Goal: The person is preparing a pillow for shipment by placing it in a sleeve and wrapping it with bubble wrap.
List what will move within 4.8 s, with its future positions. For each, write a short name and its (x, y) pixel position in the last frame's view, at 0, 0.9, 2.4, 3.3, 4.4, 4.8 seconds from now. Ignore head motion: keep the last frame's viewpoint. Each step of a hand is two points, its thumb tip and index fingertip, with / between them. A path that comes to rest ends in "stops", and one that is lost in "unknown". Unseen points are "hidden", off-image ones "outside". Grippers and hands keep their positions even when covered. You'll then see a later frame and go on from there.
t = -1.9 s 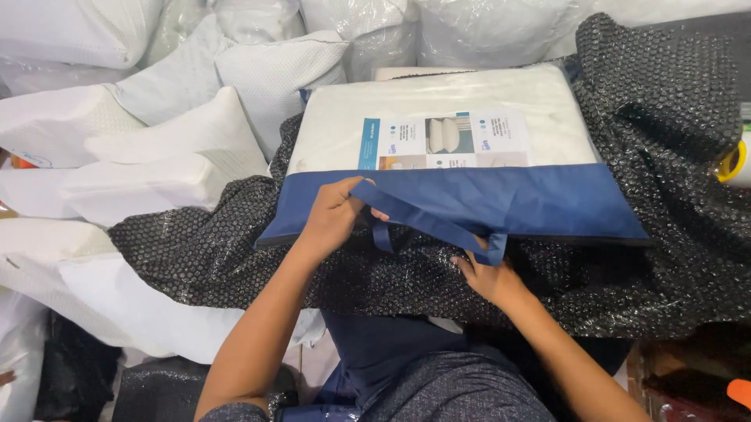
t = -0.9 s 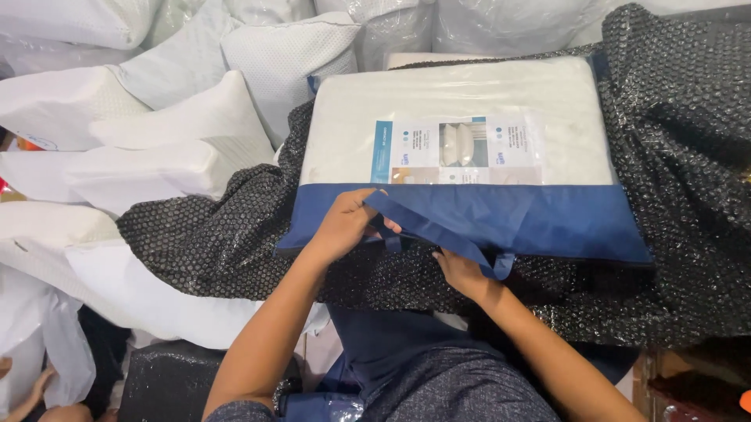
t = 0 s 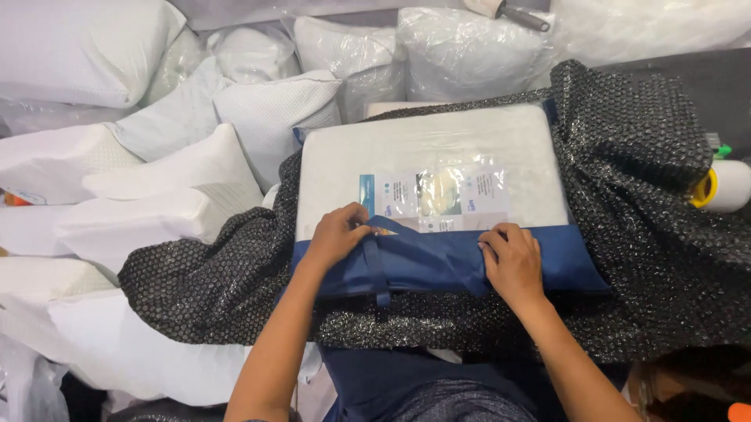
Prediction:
white pillow in blue and clear sleeve: (437, 199) (358, 208) stops
black bubble wrap sheet: (446, 311) (418, 311) (624, 225) (507, 212) (473, 233) (456, 228)
left hand: (373, 232)/(366, 222) (172, 274)/(125, 288) (435, 254)/(433, 228) (470, 207)/(465, 212) (415, 211)/(420, 197) (423, 198)/(409, 170)
right hand: (485, 246)/(484, 243) (411, 236)/(405, 219) outside (477, 308)/(496, 276) (575, 354)/(583, 334) (492, 254)/(497, 227)

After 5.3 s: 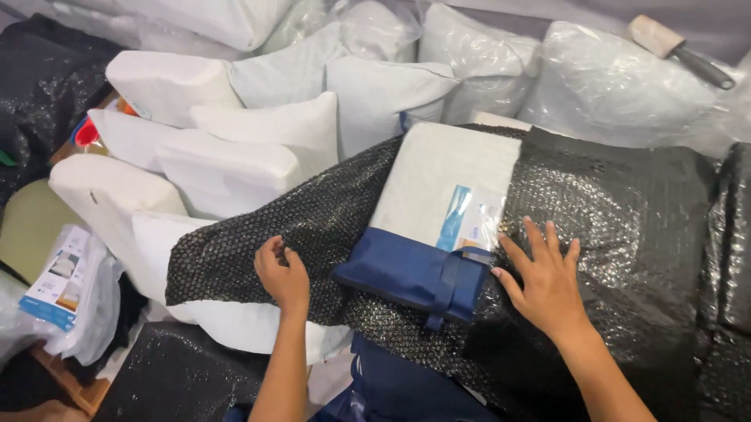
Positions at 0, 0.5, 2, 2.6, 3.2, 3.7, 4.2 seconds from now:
white pillow in blue and clear sleeve: (452, 223) (452, 223) (452, 223) (448, 234) (448, 247) stops
black bubble wrap sheet: (552, 270) (491, 268) (361, 211) (356, 194) (353, 166) (381, 183) (449, 184)
left hand: (285, 248)/(280, 236) (285, 211)/(270, 224) (280, 82)/(250, 89) (254, 61)/(252, 52) (317, 71)/(339, 21) (364, 174)/(372, 88) (356, 236)/(324, 192)
right hand: (496, 268)/(501, 239) (465, 216)/(472, 196) (432, 139)/(446, 119) (430, 148)/(438, 134) (422, 124)/(426, 105) (465, 91)/(460, 89) (536, 114)/(528, 118)

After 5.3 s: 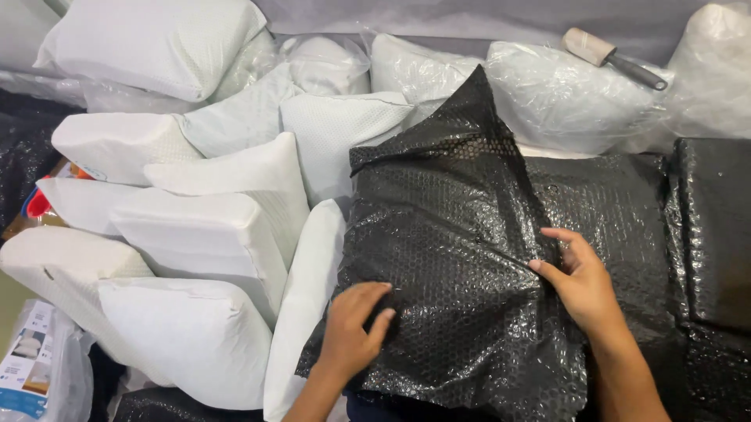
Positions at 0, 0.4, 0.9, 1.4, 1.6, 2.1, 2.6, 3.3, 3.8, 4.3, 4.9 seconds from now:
black bubble wrap sheet: (493, 264) (500, 262) (510, 250) (508, 245) (513, 242) (514, 253) (508, 281) (519, 283) (526, 302) (527, 297) (513, 300)
left hand: (391, 310)/(389, 287) (348, 189)/(346, 192) (357, 130)/(360, 130) (369, 120)/(366, 143) (371, 110)/(357, 128) (409, 192)/(400, 165) (409, 317)/(399, 278) (396, 374)/(373, 324) (436, 358)/(465, 337) (461, 415)/(509, 396) outside/(523, 404)
right hand: (533, 265)/(540, 234) (441, 363)/(437, 316) (411, 373)/(415, 326) (414, 358)/(415, 324) (414, 354)/(416, 324) (471, 340)/(484, 318) (555, 380)/(583, 342) (597, 415)/(583, 405) (588, 384)/(601, 367) (469, 361)/(467, 323) (494, 348)/(486, 309)

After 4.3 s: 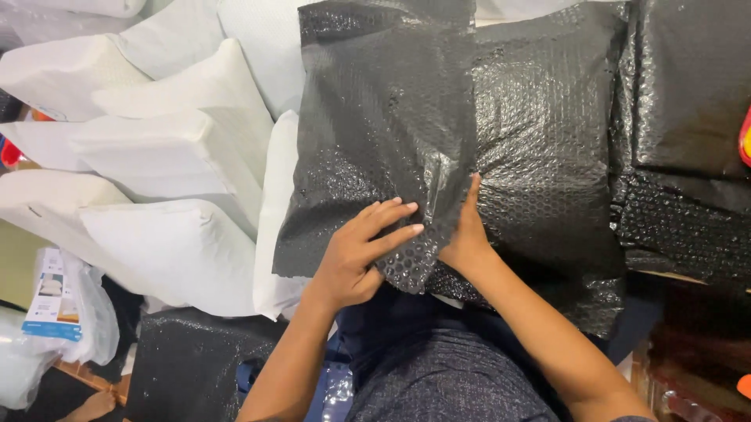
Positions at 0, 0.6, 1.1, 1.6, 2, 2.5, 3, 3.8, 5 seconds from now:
black bubble wrap sheet: (455, 152) (443, 158) (446, 157) (450, 159) (452, 158) (441, 153) (442, 150) (435, 161) (426, 155)
left hand: (381, 253)/(421, 229) (407, 274)/(448, 246) (415, 280)/(458, 246) (433, 285)/(463, 244) (381, 253)/(378, 230) (284, 255)/(273, 245) (292, 260)/(275, 248) (267, 206)/(256, 190) (301, 169)/(284, 150)
right hand: (417, 231)/(413, 196) (430, 209)/(427, 178) (445, 249)/(497, 171) (509, 208)/(500, 192) (487, 216)/(487, 196) (480, 221)/(480, 204) (504, 245)/(519, 224) (576, 224)/(589, 221) (556, 189)/(596, 163)

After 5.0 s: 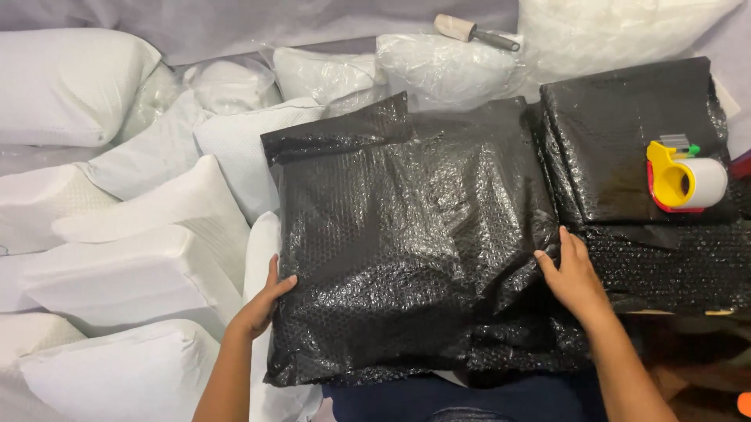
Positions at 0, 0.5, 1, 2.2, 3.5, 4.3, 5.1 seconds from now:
black bubble wrap sheet: (417, 240) (423, 248) (424, 246) (422, 234) (426, 240) (422, 246) (439, 239)
left hand: (303, 273)/(277, 255) (330, 267)/(305, 236) (306, 251)/(276, 237) (406, 304)/(388, 255) (447, 299)/(433, 254) (293, 273)/(267, 261) (326, 270)/(292, 249)
right hand: (534, 254)/(557, 227) (467, 267)/(473, 234) (450, 295)/(433, 247) (467, 284)/(462, 260) (455, 258)/(456, 232) (538, 239)/(553, 222) (522, 229)/(544, 195)

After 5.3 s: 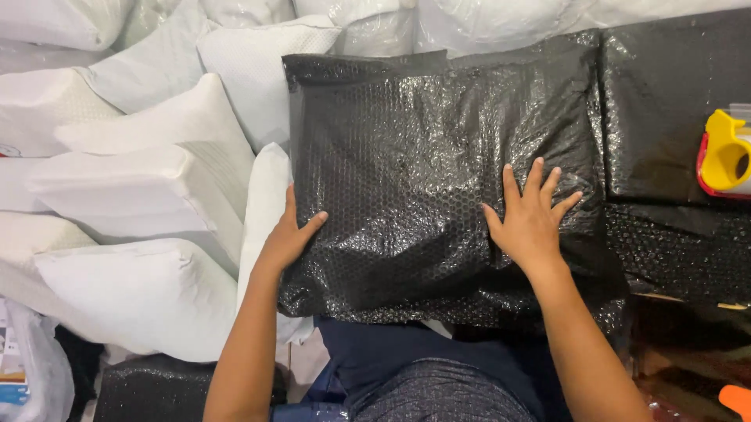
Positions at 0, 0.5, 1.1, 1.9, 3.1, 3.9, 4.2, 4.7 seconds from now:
black bubble wrap sheet: (448, 185) (447, 184) (446, 179) (453, 186) (451, 201) (446, 192) (441, 195) (444, 199)
left hand: (329, 207)/(292, 184) (326, 227)/(294, 189) (414, 271)/(422, 229) (430, 269)/(437, 244) (429, 259)/(417, 216) (282, 286)/(275, 276) (278, 296)/(265, 286) (453, 222)/(445, 182)
right hand: (490, 208)/(511, 170) (480, 217)/(486, 188) (481, 227)/(479, 212) (445, 262)/(453, 235) (462, 220)/(463, 184) (462, 220)/(466, 186) stops

